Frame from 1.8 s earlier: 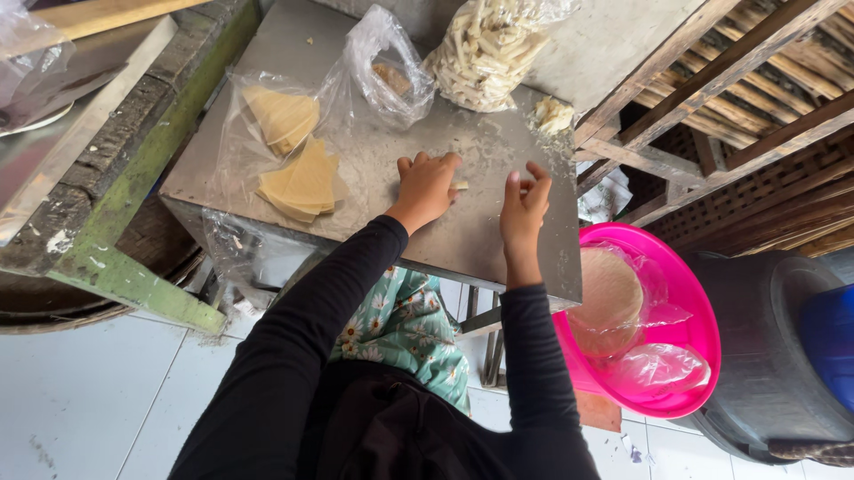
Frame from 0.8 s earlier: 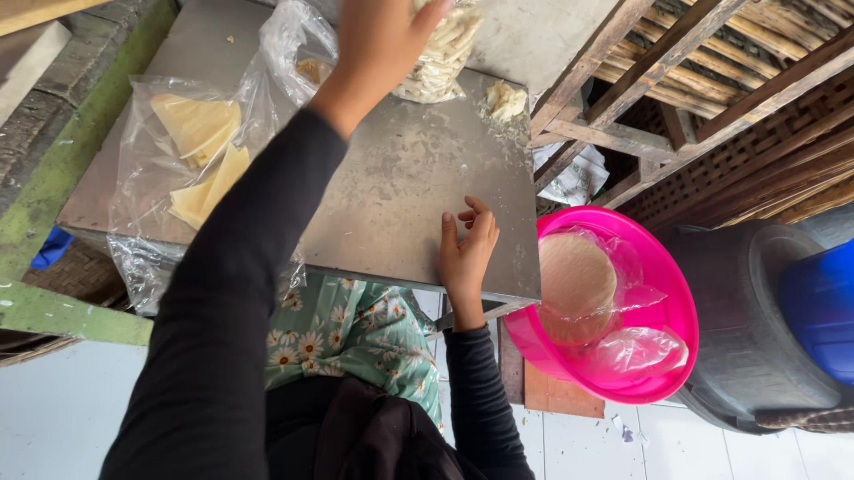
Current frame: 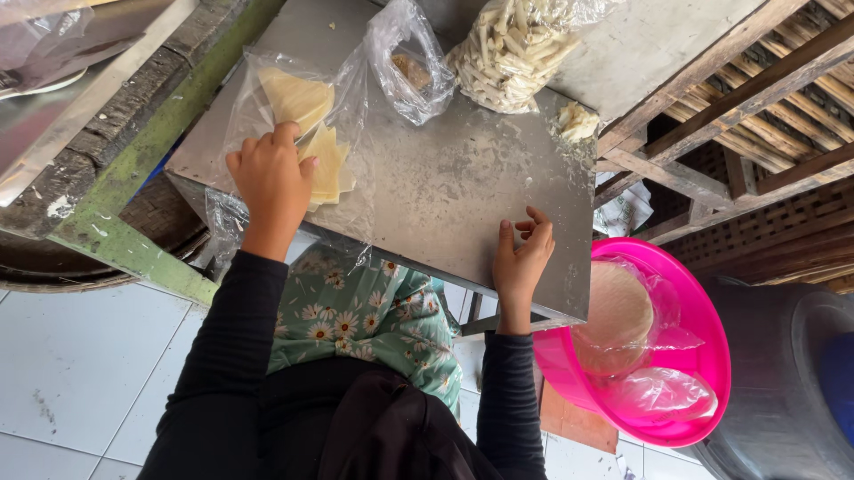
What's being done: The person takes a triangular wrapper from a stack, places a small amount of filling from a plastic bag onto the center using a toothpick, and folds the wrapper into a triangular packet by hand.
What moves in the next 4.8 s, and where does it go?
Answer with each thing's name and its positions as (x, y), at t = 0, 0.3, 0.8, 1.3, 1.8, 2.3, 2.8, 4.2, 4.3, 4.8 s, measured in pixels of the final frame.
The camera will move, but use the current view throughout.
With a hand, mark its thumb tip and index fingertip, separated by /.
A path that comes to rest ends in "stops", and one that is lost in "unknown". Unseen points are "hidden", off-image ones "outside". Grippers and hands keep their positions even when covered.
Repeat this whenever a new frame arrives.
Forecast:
pale triangular wrapper: (324, 155) (342, 164) (473, 197) (472, 190) stops
left hand: (314, 164)/(297, 135) (328, 151)/(328, 127) (470, 172)/(465, 148) (457, 186)/(452, 155) (463, 195)/(452, 157) stops
right hand: (505, 222)/(527, 211) (504, 223)/(526, 210) (508, 226)/(528, 213) (506, 182)/(483, 157) (503, 184)/(481, 160) (507, 185)/(477, 165) (518, 173)/(487, 152) (525, 153)/(501, 127) (523, 153)/(500, 130) (525, 185)/(493, 171)

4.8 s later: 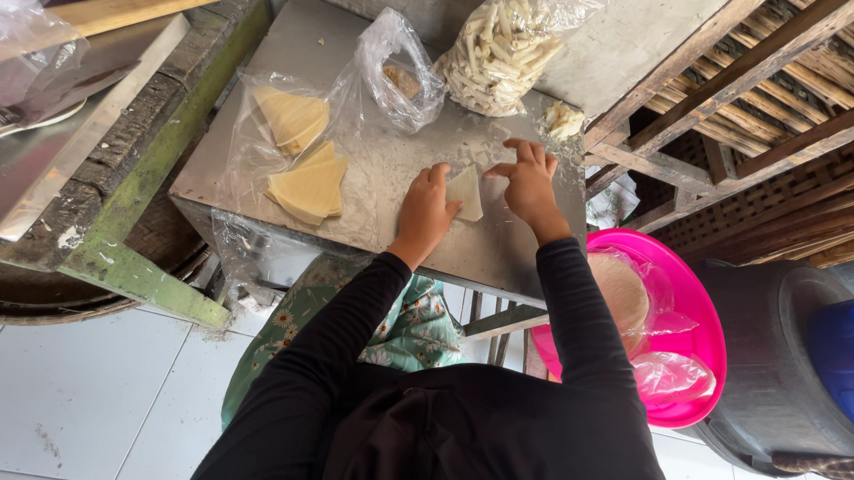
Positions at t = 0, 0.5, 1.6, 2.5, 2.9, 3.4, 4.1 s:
thin clear toothpick: hidden hidden (425, 102) (426, 103) (464, 147) (486, 214) (462, 130)
dab of brown filling: hidden hidden hidden hidden (438, 132) (456, 202) (459, 205)
left hand: (460, 204)/(447, 168) (448, 196)/(444, 167) (443, 199)/(437, 167) (441, 198)/(436, 167) (438, 197)/(436, 169) (446, 194)/(447, 169) (445, 191)/(449, 167)
right hand: (518, 186)/(487, 174) (431, 105)/(431, 99) (438, 107)/(437, 107) (444, 112)/(443, 110) (491, 162)/(489, 158) (506, 232)/(507, 226) (482, 151)/(487, 149)

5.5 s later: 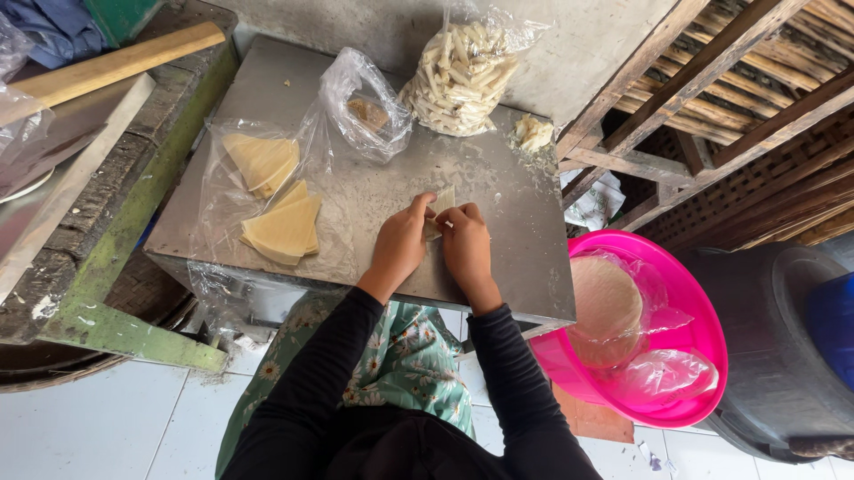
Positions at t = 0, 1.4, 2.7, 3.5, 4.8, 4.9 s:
left hand: (422, 225)/(432, 197) (424, 214)/(434, 201) (432, 206)/(427, 192) (435, 210)/(435, 195) (436, 166)/(433, 131) (438, 164)/(439, 136)
right hand: (443, 224)/(441, 219) (437, 222)/(447, 217) (438, 211)/(449, 212) (443, 215)/(449, 213) (459, 163)/(472, 164) (468, 155)/(479, 158)

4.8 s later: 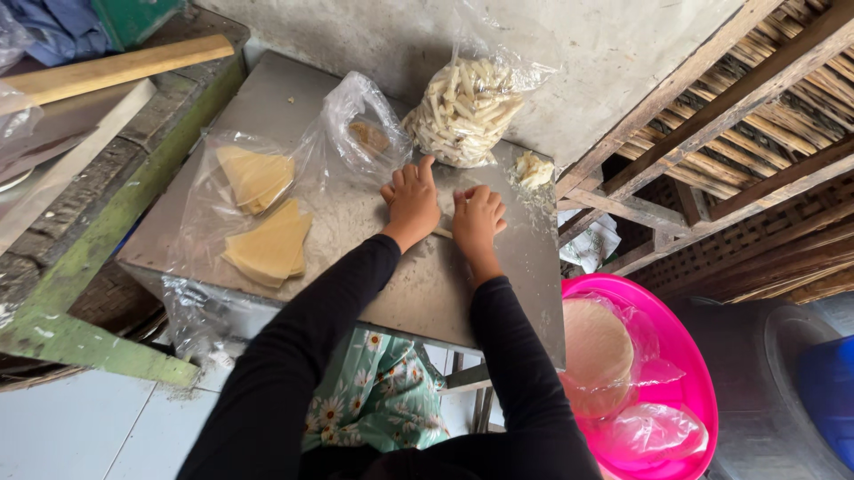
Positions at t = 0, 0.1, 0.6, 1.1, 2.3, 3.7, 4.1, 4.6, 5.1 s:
pale triangular wrapper: hidden hidden hidden hidden (325, 247) (438, 245) stops
left hand: (433, 195)/(433, 160) (436, 193)/(439, 166) (483, 141)/(502, 113) (517, 45)/(525, 1) (308, 242)/(307, 221) (429, 232)/(426, 203) stops
right hand: (458, 193)/(470, 195) (467, 186)/(477, 190) (490, 182)/(496, 186) (479, 183)/(485, 186) (545, 205)/(538, 178) (484, 226)/(444, 213) (485, 221)/(446, 200) (479, 234)/(440, 210) (475, 233)/(438, 211)

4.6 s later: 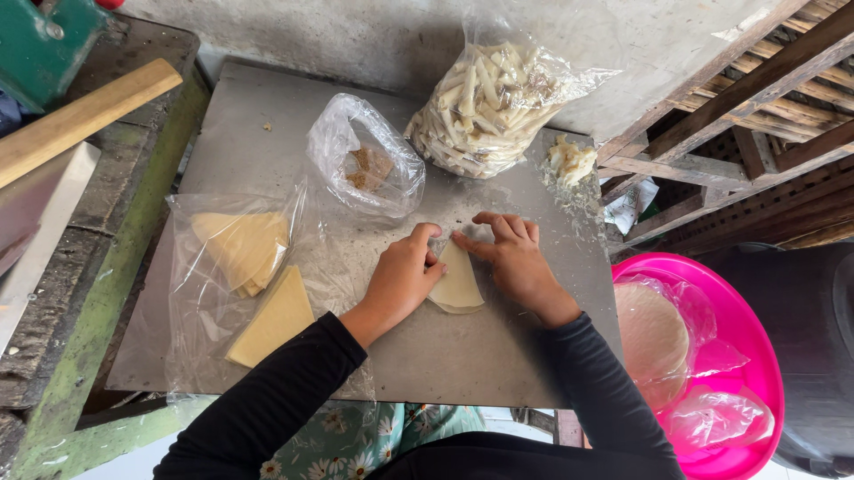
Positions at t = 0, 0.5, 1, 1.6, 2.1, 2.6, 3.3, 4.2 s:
thin clear toothpick: hidden hidden hidden hidden (397, 175) (472, 237) (493, 301) (399, 174)
dab of brown filling: hidden hidden hidden hidden hidden (441, 220) (453, 282) (453, 282)
left hand: (444, 267)/(437, 231) (443, 267)/(436, 233) (440, 263)/(431, 230) (430, 278)/(427, 244) (435, 276)/(433, 245) (432, 274)/(428, 236) (431, 273)/(429, 238) (440, 275)/(433, 240)
right hand: (502, 257)/(454, 235) (497, 257)/(451, 238) (431, 206)/(430, 176) (411, 168)/(411, 146) (420, 180)/(423, 162) (510, 247)/(511, 229) (531, 321)/(524, 310) (413, 177)/(415, 158)

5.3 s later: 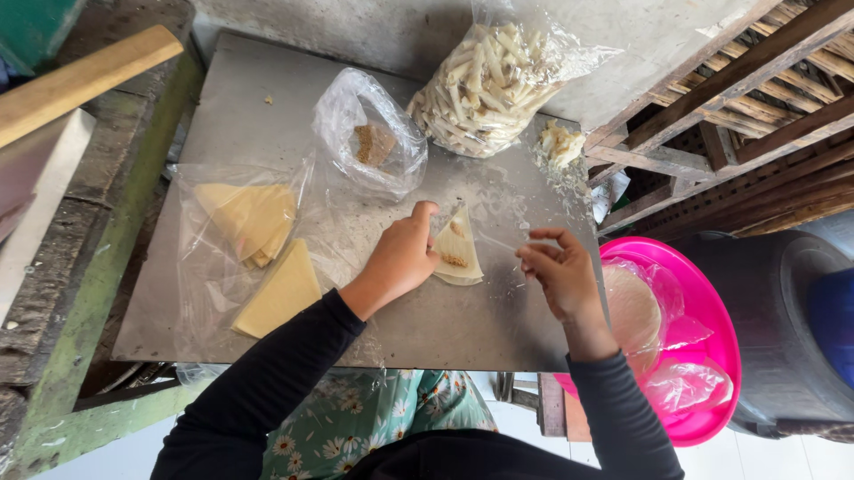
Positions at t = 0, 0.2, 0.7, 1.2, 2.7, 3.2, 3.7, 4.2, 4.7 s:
thin clear toothpick: (492, 240) (491, 259) (487, 222) hidden hidden hidden hidden hidden hidden
dab of brown filling: (456, 228) (451, 247) (452, 255) hidden hidden hidden hidden hidden hidden
left hand: (430, 251)/(432, 210) (428, 249)/(430, 211) (435, 236)/(430, 211) (437, 246)/(441, 212) (434, 266)/(455, 225) (443, 253)/(454, 229) (443, 245)/(452, 216) (447, 249)/(442, 219) (445, 245)/(454, 217)
right hand: (526, 249)/(532, 232) (519, 270)/(530, 255) (511, 235)/(524, 227) (425, 157)/(442, 114) (458, 259)/(475, 213) (454, 266)/(478, 215) (454, 251)/(469, 200) (459, 252)/(475, 213) (457, 255)/(472, 211)

